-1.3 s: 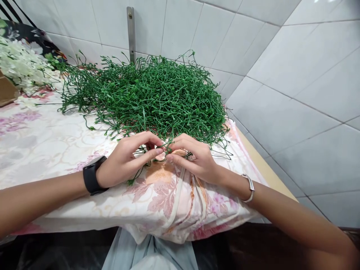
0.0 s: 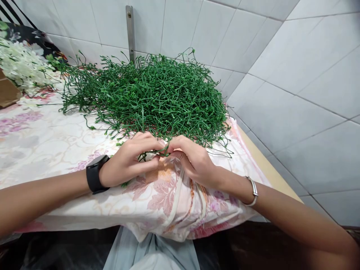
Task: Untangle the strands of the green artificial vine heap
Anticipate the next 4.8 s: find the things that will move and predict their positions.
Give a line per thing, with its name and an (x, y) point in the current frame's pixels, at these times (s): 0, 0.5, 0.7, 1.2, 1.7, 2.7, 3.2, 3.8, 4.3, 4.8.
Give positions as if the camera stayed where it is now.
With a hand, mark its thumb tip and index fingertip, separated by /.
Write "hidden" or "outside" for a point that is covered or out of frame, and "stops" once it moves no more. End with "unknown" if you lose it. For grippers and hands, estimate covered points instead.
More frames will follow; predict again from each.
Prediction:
green artificial vine strand: (162, 153) (163, 156) (164, 157) (162, 154) (157, 149) (162, 147) (166, 145) (154, 147) (163, 150) (162, 151)
left hand: (162, 159)/(166, 155) (164, 162)/(163, 165) (163, 161)/(156, 168) (160, 158)/(151, 167) (153, 151)/(151, 159) (162, 150)/(171, 128) (162, 148)/(167, 145) (156, 135)/(161, 131) (165, 158)/(172, 145) (162, 156)/(166, 149)
right hand: (175, 151)/(169, 154) (171, 162)/(167, 161) (169, 164)/(170, 166) (190, 144)/(197, 161) (203, 127)/(197, 142) (175, 154)/(171, 140) (185, 142)/(181, 139) (189, 134)/(189, 118) (175, 152)/(172, 148) (181, 149)/(173, 149)

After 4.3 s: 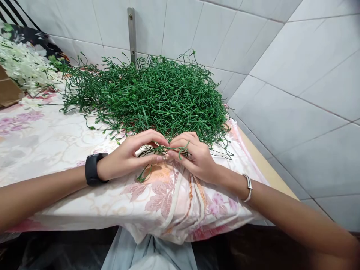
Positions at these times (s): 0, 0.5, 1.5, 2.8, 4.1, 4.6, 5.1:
green artificial vine strand: (162, 151) (161, 152) (158, 151) (160, 155) (162, 156) (161, 158) (164, 163)
left hand: (163, 159)/(171, 146) (160, 157)/(165, 150) (159, 152)/(155, 151) (163, 161)/(163, 155) (162, 163)/(163, 160) (161, 165)/(162, 164) (161, 169)/(163, 166)
right hand: (173, 153)/(170, 149) (180, 150)/(172, 150) (172, 159)/(177, 148) (168, 160)/(167, 151) (168, 159)/(164, 159) (170, 159)/(164, 161) (173, 158)/(166, 164)

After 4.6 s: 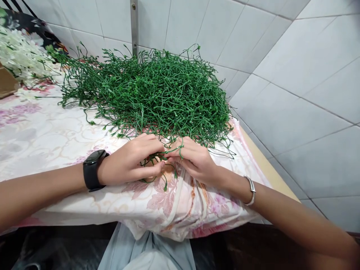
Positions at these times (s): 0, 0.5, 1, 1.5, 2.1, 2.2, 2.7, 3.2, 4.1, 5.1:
green artificial vine strand: (164, 155) (167, 161) (170, 158) (169, 159) (167, 162) (167, 163) (147, 146) (161, 151) (163, 149) (165, 152)
left hand: (164, 163)/(165, 161) (164, 166)/(166, 163) (166, 163)/(165, 163) (166, 164)/(166, 162) (163, 166)/(159, 169) (163, 166)/(158, 170) (152, 151)/(150, 148) (163, 160)/(164, 144) (161, 153)/(165, 143) (165, 157)/(165, 154)
right hand: (173, 156)/(167, 159) (176, 156)/(169, 162) (180, 151)/(175, 157) (180, 152)/(177, 161) (181, 155)/(177, 165) (180, 156)/(177, 166) (186, 139)/(179, 139) (172, 156)/(168, 151) (172, 153)/(170, 150) (175, 154)/(168, 157)

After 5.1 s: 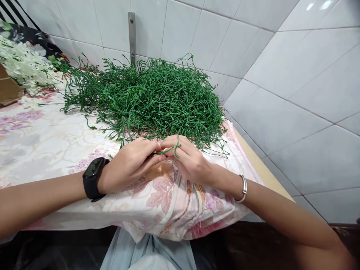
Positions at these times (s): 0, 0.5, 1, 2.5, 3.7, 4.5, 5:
green artificial vine strand: (162, 152) (164, 154) (165, 156) (172, 166) (161, 145) (168, 150) (167, 152)
left hand: (162, 157)/(163, 154) (161, 159)/(161, 161) (162, 161)/(158, 164) (165, 174)/(157, 181) (159, 153)/(165, 136) (160, 155)/(166, 151) (164, 159)/(166, 149)
right hand: (171, 154)/(165, 157) (175, 156)/(165, 160) (168, 163)/(165, 161) (175, 170)/(188, 176) (176, 148)/(171, 146) (171, 156)/(173, 152) (169, 159)/(170, 153)

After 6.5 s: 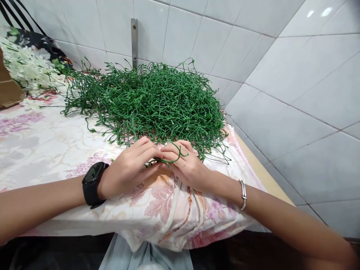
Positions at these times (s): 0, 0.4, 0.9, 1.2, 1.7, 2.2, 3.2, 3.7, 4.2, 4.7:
green artificial vine strand: (165, 160) (163, 161) (161, 161) (160, 162) (161, 171) (168, 177) (165, 177) (156, 160) (160, 155) (165, 154)
left hand: (161, 164)/(166, 159) (162, 166)/(164, 162) (163, 168)/(164, 164) (166, 171)/(166, 161) (166, 179)/(159, 179) (167, 190)/(168, 183) (163, 185)/(161, 187) (162, 168)/(157, 168) (164, 167)/(167, 152) (163, 162)/(169, 149)
right hand: (168, 161)/(159, 159) (171, 159)/(164, 162) (172, 165)/(165, 167) (171, 166)/(163, 168) (165, 180)/(171, 179) (165, 188)/(177, 187) (174, 179)/(190, 186) (179, 160)/(175, 157) (168, 168)/(167, 158) (172, 165)/(172, 162)

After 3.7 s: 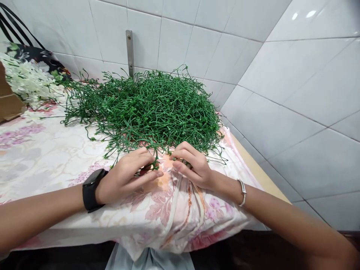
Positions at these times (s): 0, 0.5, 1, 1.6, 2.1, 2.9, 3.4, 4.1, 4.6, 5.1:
green artificial vine strand: (153, 165) (157, 160) (161, 159) (159, 159) (162, 160) (161, 161) (160, 164) (160, 157) (160, 162) (161, 166)
left hand: (159, 173)/(155, 172) (161, 172)/(164, 157) (160, 166)/(166, 154) (155, 161)/(160, 156) (156, 162)/(160, 161) (157, 164)/(161, 161) (159, 168)/(159, 167) (160, 161)/(157, 160) (161, 164)/(157, 167) (163, 171)/(156, 170)
right hand: (175, 164)/(171, 161) (165, 172)/(164, 162) (168, 169)/(169, 166) (174, 160)/(168, 161) (174, 162)/(170, 166) (175, 162)/(169, 164) (174, 164)/(169, 167) (172, 161)/(170, 161) (168, 170)/(173, 166) (166, 170)/(167, 162)

